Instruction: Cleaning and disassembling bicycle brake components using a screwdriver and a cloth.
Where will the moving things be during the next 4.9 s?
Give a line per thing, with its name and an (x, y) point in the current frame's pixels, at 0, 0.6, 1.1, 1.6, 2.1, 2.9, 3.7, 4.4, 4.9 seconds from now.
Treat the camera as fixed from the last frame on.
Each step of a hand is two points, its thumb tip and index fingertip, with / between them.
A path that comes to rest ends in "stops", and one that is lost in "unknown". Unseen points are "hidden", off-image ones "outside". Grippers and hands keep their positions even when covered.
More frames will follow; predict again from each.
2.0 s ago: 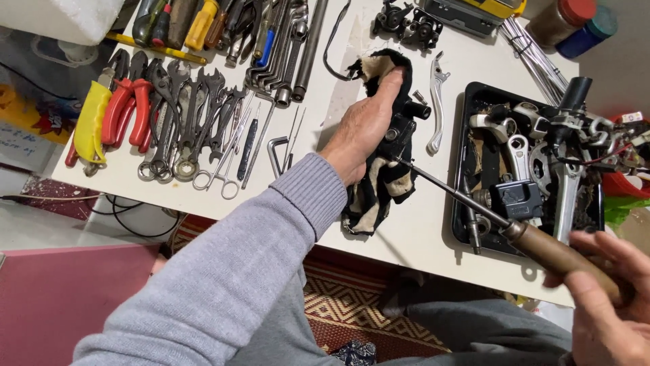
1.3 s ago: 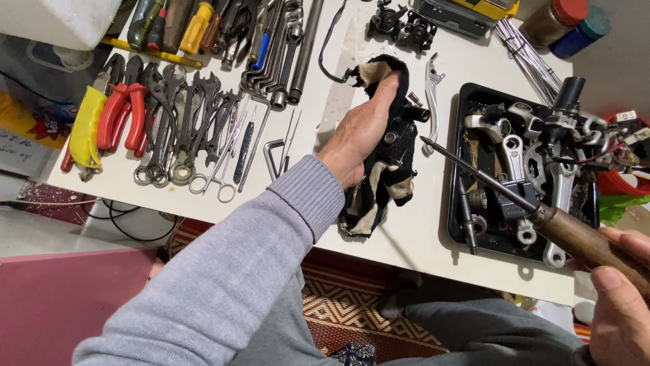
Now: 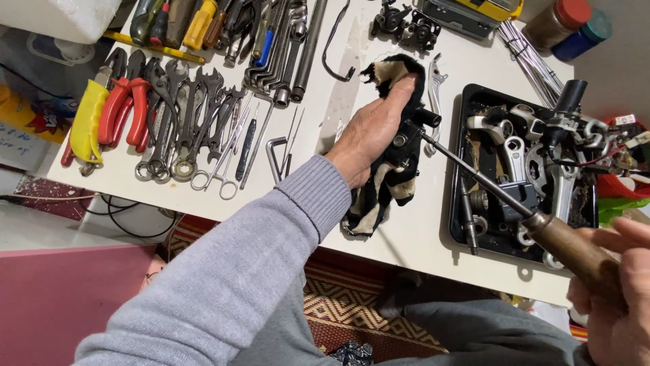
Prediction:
wooden-handled screwdriver: (534, 219) (540, 205) (535, 204) (546, 198) (532, 203) (541, 197) (548, 196) (537, 202) (543, 200)
left hand: (408, 81)/(406, 124) (400, 78)/(400, 97) (397, 77)/(397, 92) (398, 77)/(396, 88) (395, 79)/(395, 78) (395, 78)/(395, 78) (397, 77)/(398, 91) (395, 76)/(401, 100) (396, 77)/(405, 103)
right hand: (636, 257)/(628, 222) (606, 264)/(617, 213) (634, 256)/(631, 213) (612, 262)/(628, 220) (641, 257)/(620, 223) (590, 259)/(622, 208) (619, 252)/(634, 202) (638, 243)/(626, 209) (614, 252)/(629, 204)

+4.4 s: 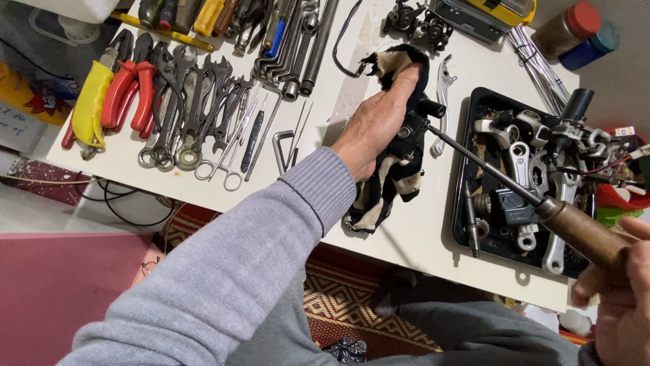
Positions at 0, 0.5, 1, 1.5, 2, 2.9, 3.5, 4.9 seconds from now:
wooden-handled screwdriver: (545, 207) (550, 205) (541, 204) (544, 207) (532, 198) stops
left hand: (414, 72)/(414, 98) (415, 73)/(418, 101) (414, 73)/(407, 87) (417, 74)/(407, 89) (414, 75)/(399, 84) (410, 76)/(404, 73) stops
right hand: (646, 252)/(635, 218) (621, 260)/(638, 213) (608, 264)/(643, 211) (646, 250)/(636, 214) (637, 230)/(615, 202) (628, 235)/(599, 211) (608, 246)/(618, 206) (602, 247)/(614, 208)

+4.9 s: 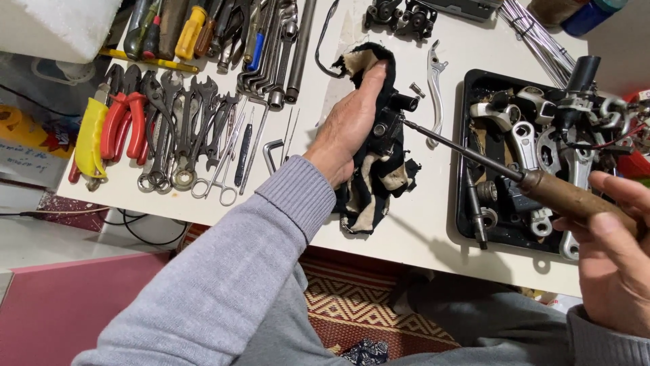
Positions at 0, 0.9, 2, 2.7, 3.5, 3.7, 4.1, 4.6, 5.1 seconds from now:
wooden-handled screwdriver: (523, 179) (517, 178) (517, 182) (520, 179) (522, 178) (517, 182) (505, 197) (519, 197) (511, 195)
left hand: (380, 72)/(379, 71) (380, 74)/(377, 76) (381, 75)/(379, 74) (382, 73)/(378, 77) (377, 73)/(375, 74) (377, 74)/(375, 75) (383, 75)/(375, 85) (390, 81)/(388, 103) (389, 80)/(392, 109)
right hand: (606, 222)/(616, 178) (591, 220)/(598, 181) (601, 215)/(596, 187) (595, 225)/(605, 181) (581, 236)/(608, 191) (599, 215)/(588, 190) (565, 240)/(542, 205) (542, 240)/(548, 180) (544, 241)/(536, 187)

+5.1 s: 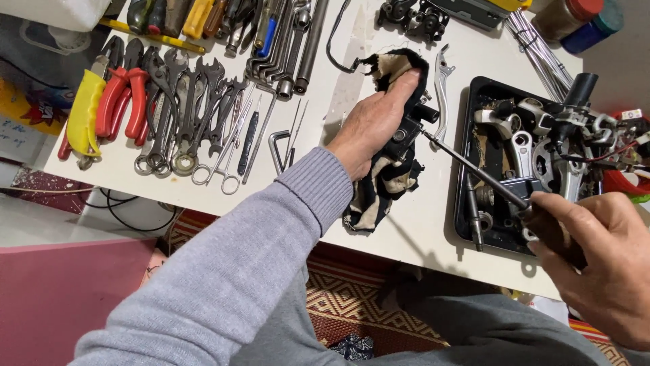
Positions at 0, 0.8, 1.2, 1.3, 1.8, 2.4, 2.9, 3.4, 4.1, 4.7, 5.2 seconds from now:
wooden-handled screwdriver: (516, 201) (510, 203) (467, 201) (459, 201) (445, 206) (442, 207) (445, 205) stops
left hand: (415, 78)/(407, 108) (406, 73)/(396, 89) (413, 78)/(397, 91) (413, 78)/(398, 93) (417, 82)/(400, 96) (418, 82)/(402, 97) (417, 82)/(401, 94) (410, 82)/(404, 112) (408, 82)/(402, 121) (408, 79)/(407, 120) (414, 82)/(409, 112)
right hand: (543, 248)/(542, 196) (508, 235)/(531, 195) (459, 222)/(471, 192) (450, 223)/(462, 193) (429, 228)/(441, 200) (429, 225)/(438, 207) (424, 225)/(438, 201) (451, 163)/(449, 160) (428, 139)/(427, 139) (429, 139)/(431, 136) (430, 138)/(427, 142)

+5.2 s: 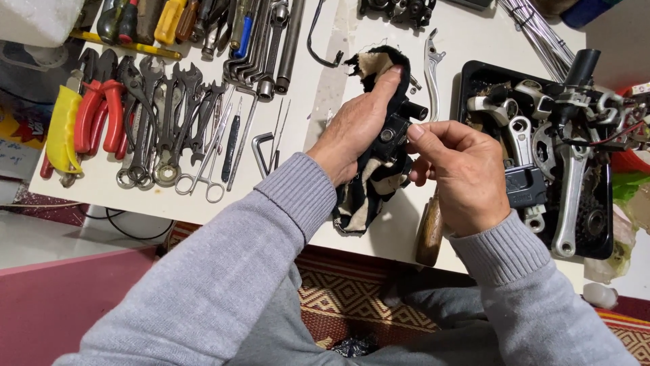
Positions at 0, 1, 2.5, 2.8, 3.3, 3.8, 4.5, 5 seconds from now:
black and cream striped cloth: (372, 162) (370, 156) (376, 153) (370, 145) (357, 144) (357, 144) (368, 143) (376, 138)
black brake master cylinder body: (394, 129) (395, 118) (395, 119) (382, 110) (363, 105) (363, 102) (387, 100) (410, 101)
small black reservoir cap: (403, 137) (405, 123) (423, 125) (449, 109) (419, 101) (405, 105) hidden hidden
left hand: (393, 71)/(394, 103) (382, 68)/(386, 64) (381, 68)/(385, 60) (365, 54)/(378, 69) (346, 49)/(347, 59) (329, 49)/(356, 71) (349, 52)/(379, 71) (364, 52)/(407, 73)
right hand: (414, 130)/(412, 134) (396, 141)/(405, 141) (419, 135)/(425, 131) (442, 121)/(447, 120) (407, 115)/(428, 105) (406, 111)/(415, 100) (407, 131)/(420, 122) (403, 139)/(421, 120)

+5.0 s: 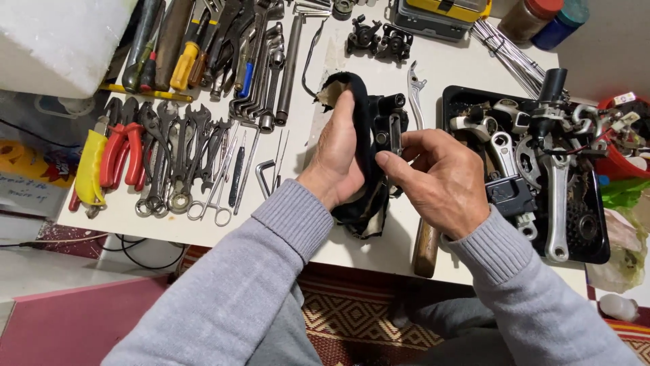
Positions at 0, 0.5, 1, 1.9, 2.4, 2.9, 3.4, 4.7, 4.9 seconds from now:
black and cream striped cloth: (364, 163) (365, 154) (365, 152) (367, 186) (358, 146) (354, 132) (357, 142) (293, 111) (295, 113)
black brake master cylinder body: (389, 129) (400, 123) (417, 119) (391, 160) (366, 99) (380, 100) (378, 102) (287, 49) (291, 45)
left hand: (345, 92)/(384, 106) (354, 83)/(390, 111) (349, 81)/(379, 100) (389, 128)/(398, 142) (347, 72)/(362, 84) (367, 94)/(375, 84) (339, 74)/(362, 85) (233, 49)/(260, 49) (232, 48)/(260, 48)
right hand: (385, 162)/(400, 144) (412, 148)/(409, 142) (442, 134)/(438, 123) (416, 173)/(417, 144) (397, 182)/(396, 148) (363, 168)/(373, 164) (388, 156)/(389, 158) (317, 205)/(316, 204) (304, 216)/(306, 210)

